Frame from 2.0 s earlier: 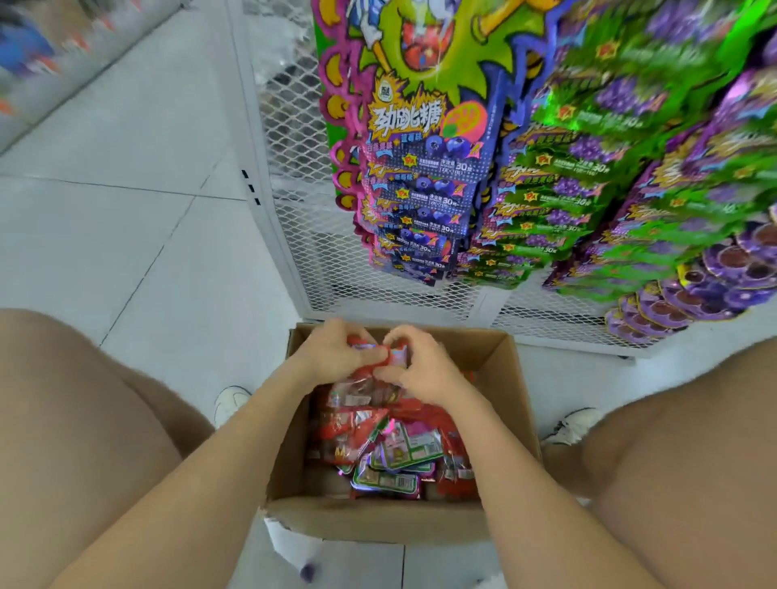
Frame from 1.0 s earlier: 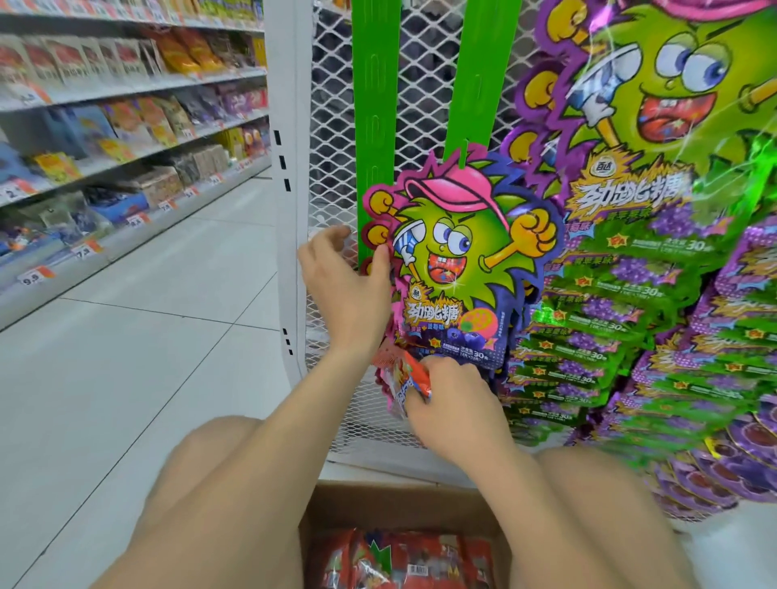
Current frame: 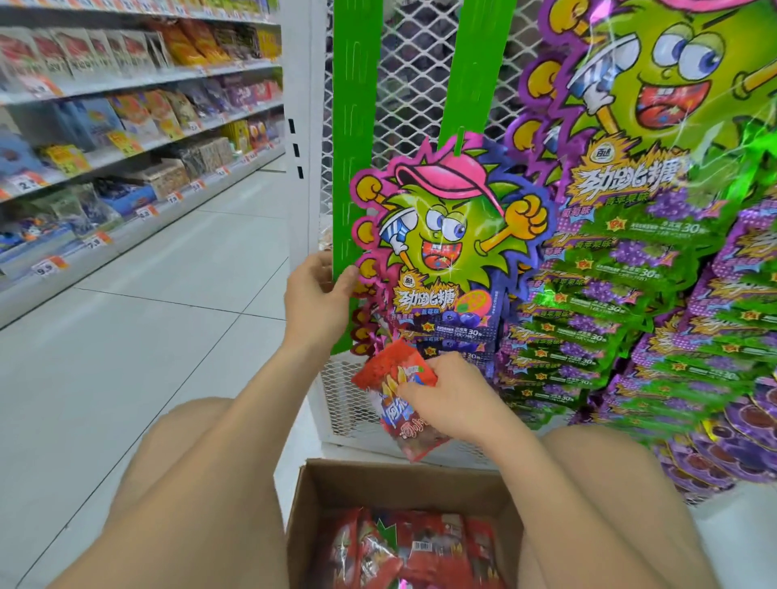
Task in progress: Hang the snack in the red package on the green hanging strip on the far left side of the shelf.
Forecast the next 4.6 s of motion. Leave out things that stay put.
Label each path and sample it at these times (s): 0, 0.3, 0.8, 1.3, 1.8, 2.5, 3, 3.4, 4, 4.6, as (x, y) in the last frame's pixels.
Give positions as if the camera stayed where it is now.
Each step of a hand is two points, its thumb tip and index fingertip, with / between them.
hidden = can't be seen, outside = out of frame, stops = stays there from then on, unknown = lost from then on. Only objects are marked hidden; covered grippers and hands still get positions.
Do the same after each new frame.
red snack packet: (401, 398) (379, 419) (378, 436) (382, 439) (374, 427) (367, 431) (368, 446) (378, 425) (373, 375) (373, 375)
green hanging strip: (351, 170) (326, 196) (374, 226) (369, 241) (357, 244) (372, 250) (375, 259) (378, 270) (376, 200) (376, 200)
left hand: (356, 265)/(352, 261) (329, 308)/(326, 324) (362, 357)/(370, 382) (375, 358)/(382, 385) (372, 362)/(376, 382) (369, 356)/(370, 380) (371, 360)/(373, 387) (372, 382)/(379, 374) (398, 422)/(400, 419) (380, 458)/(394, 422)
right hand: (406, 386)/(429, 400) (380, 387)/(410, 405) (393, 367)/(395, 393) (390, 379)/(397, 410) (405, 376)/(423, 406) (387, 383)/(402, 415) (390, 400)/(412, 427) (418, 456)/(439, 459) (453, 588)/(445, 529) (410, 465)/(413, 480)

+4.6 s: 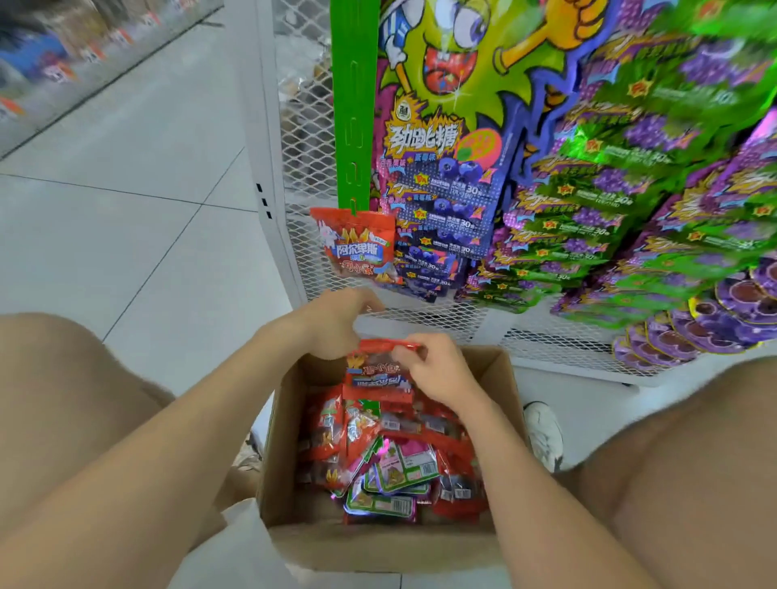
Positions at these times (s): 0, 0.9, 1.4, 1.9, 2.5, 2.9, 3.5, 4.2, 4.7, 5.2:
red snack packet: (380, 374) (408, 211) (335, 317) (375, 266) (402, 254) (364, 250) (349, 274) (356, 262) (355, 256) (352, 268)
green hanging strip: (354, 107) (354, 107) (354, 107) (354, 107) outside outside outside outside outside (366, 2)
left hand: (364, 342)/(378, 308) (362, 183)/(369, 211) (349, 308)/(337, 270) (350, 236)/(358, 228) (342, 172)/(346, 149) (337, 169)/(349, 192) (331, 183)/(335, 204) (342, 177)/(347, 214) (350, 176)/(360, 213) (349, 185)/(357, 219)
right hand: (395, 349)/(398, 362) (458, 187)/(450, 192) (373, 290)/(384, 226) (405, 247)/(395, 238) (418, 220)/(413, 219) (373, 202)/(373, 229) (356, 227)/(372, 262) (386, 205)/(395, 246) (374, 192)/(382, 240) (374, 207)/(377, 231)

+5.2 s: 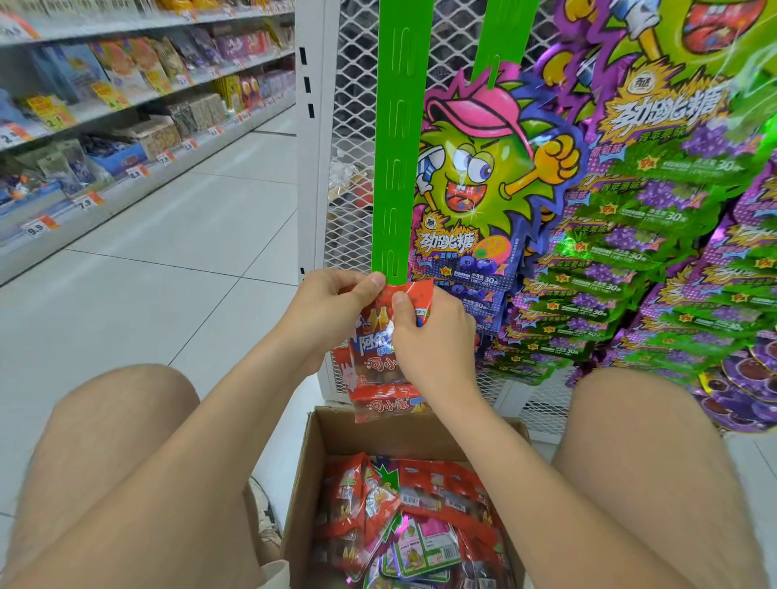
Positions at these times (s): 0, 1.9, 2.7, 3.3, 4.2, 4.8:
red snack packet: (382, 340) (363, 334) stops
red snack packet: hidden (425, 429) (410, 336) (393, 276) (377, 326) (372, 297)
green hanging strip: (398, 143) (376, 210) (376, 210) (396, 83) (380, 121) (382, 92)
left hand: (382, 272)/(387, 299) (389, 435)/(384, 432) (386, 299)/(394, 272) (367, 234)/(373, 242) (362, 228)/(375, 261) (359, 227)/(377, 257)
right hand: (402, 290)/(403, 309) (465, 430)/(460, 439) (431, 313)/(419, 317) (410, 234)/(415, 258) (391, 277)/(405, 310) (390, 239)/(390, 268)

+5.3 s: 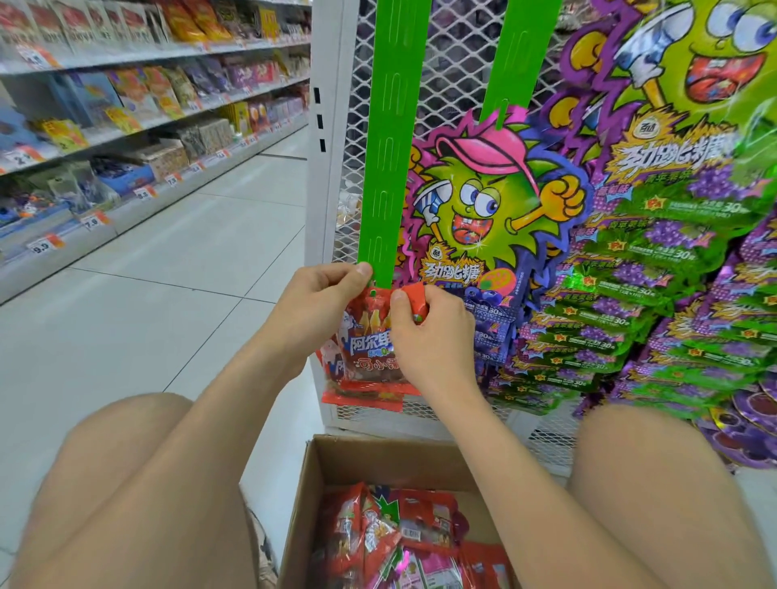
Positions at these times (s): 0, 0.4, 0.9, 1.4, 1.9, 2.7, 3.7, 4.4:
red snack packet: (376, 340) (379, 352) (374, 321) stops
red snack packet: hidden hidden outside (480, 583) (444, 465) (412, 293) (379, 282) (377, 290)
green hanging strip: (391, 143) (389, 268) (389, 268) (389, 268) (389, 268) (395, 94) (394, 95) (408, 90)
left hand: (368, 263)/(380, 289) (378, 302)/(374, 303) (404, 390)/(414, 367) (416, 511)/(413, 506) (426, 451)/(412, 420) (365, 230)/(377, 209) (360, 233)/(378, 249) (378, 225)/(394, 243)
right hand: (402, 287)/(400, 317) (399, 296)/(408, 326) (453, 467)/(455, 486) outside (460, 449)/(467, 462) (433, 261)/(429, 275) (396, 235)/(407, 281) (404, 223)/(401, 244)

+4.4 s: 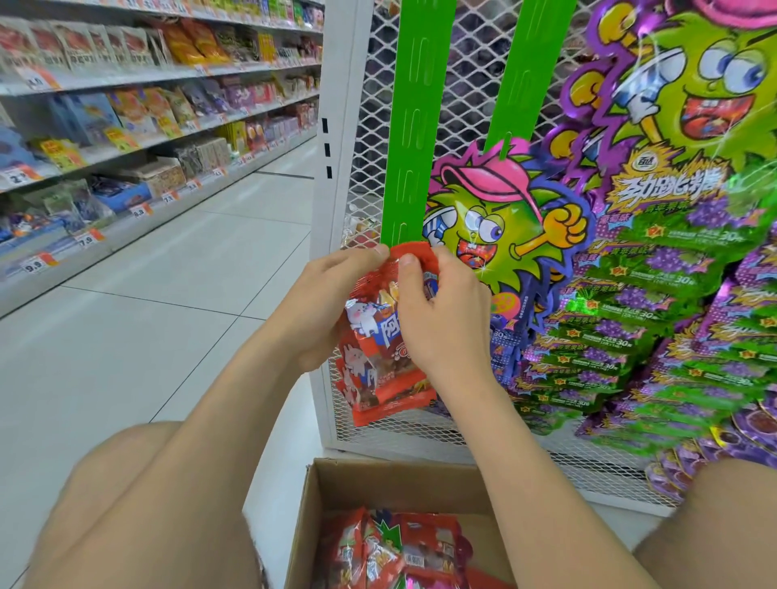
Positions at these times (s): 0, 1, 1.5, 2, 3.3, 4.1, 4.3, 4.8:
red snack packet: (382, 316) (394, 332) (393, 333) (393, 303) stops
red snack packet: hidden hidden hidden hidden (390, 434) (424, 367) (436, 346) (400, 279)
green hanging strip: (414, 124) (414, 137) (414, 148) (414, 148) (414, 148) (424, 80) (424, 74) (429, 27)
left hand: (385, 252)/(399, 268) (391, 255)/(410, 283) (388, 293)/(389, 272) (375, 480)/(367, 497) (402, 434)/(369, 457) (398, 239)/(397, 202) (402, 220)/(404, 191) (413, 202)/(414, 228)
right hand: (411, 251)/(407, 271) (422, 272)/(414, 305) (420, 297)/(427, 301) (419, 538)/(415, 551) (434, 459)/(443, 428) (441, 345)/(463, 384) (467, 309)/(476, 352) (434, 204)/(449, 260)

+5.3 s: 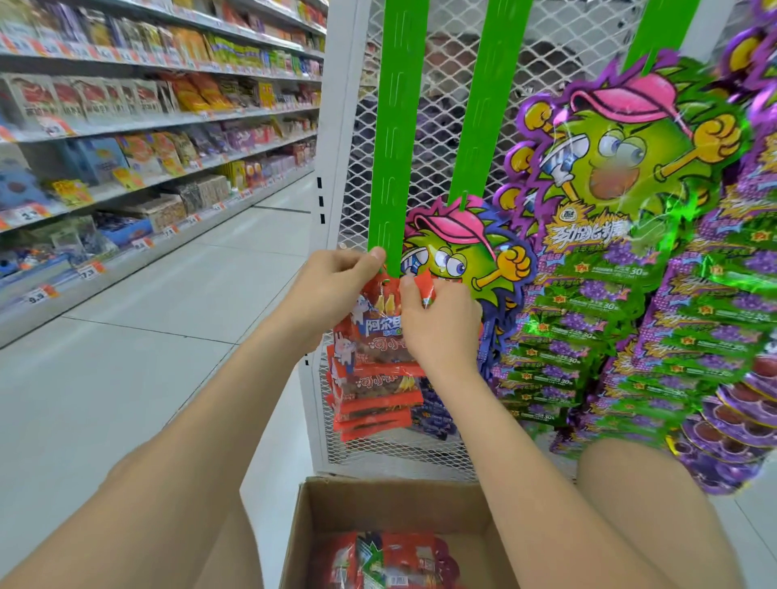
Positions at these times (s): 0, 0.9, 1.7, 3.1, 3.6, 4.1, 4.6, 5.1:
red snack packet: (382, 328) (364, 324) stops
red snack packet: hidden hidden outside (399, 267) (381, 252) (388, 272) (383, 289) (387, 290)
green hanging strip: (397, 136) (382, 205) hidden (391, 88) (394, 67) (403, 70) (404, 110) (404, 110)
left hand: (384, 246)/(387, 279) (338, 338)/(325, 321) (307, 506)/(317, 516) (351, 229)/(361, 220) (374, 197)/(381, 217) (369, 216)/(382, 239) (367, 236)/(380, 248) (370, 255)/(369, 251)
right hand: (408, 273)/(422, 315) (378, 406)/(372, 406) (321, 585)/outside (417, 233)/(433, 270) (402, 200)/(407, 232) (401, 210)/(411, 231) (403, 239)/(409, 249) (413, 246)/(417, 254)

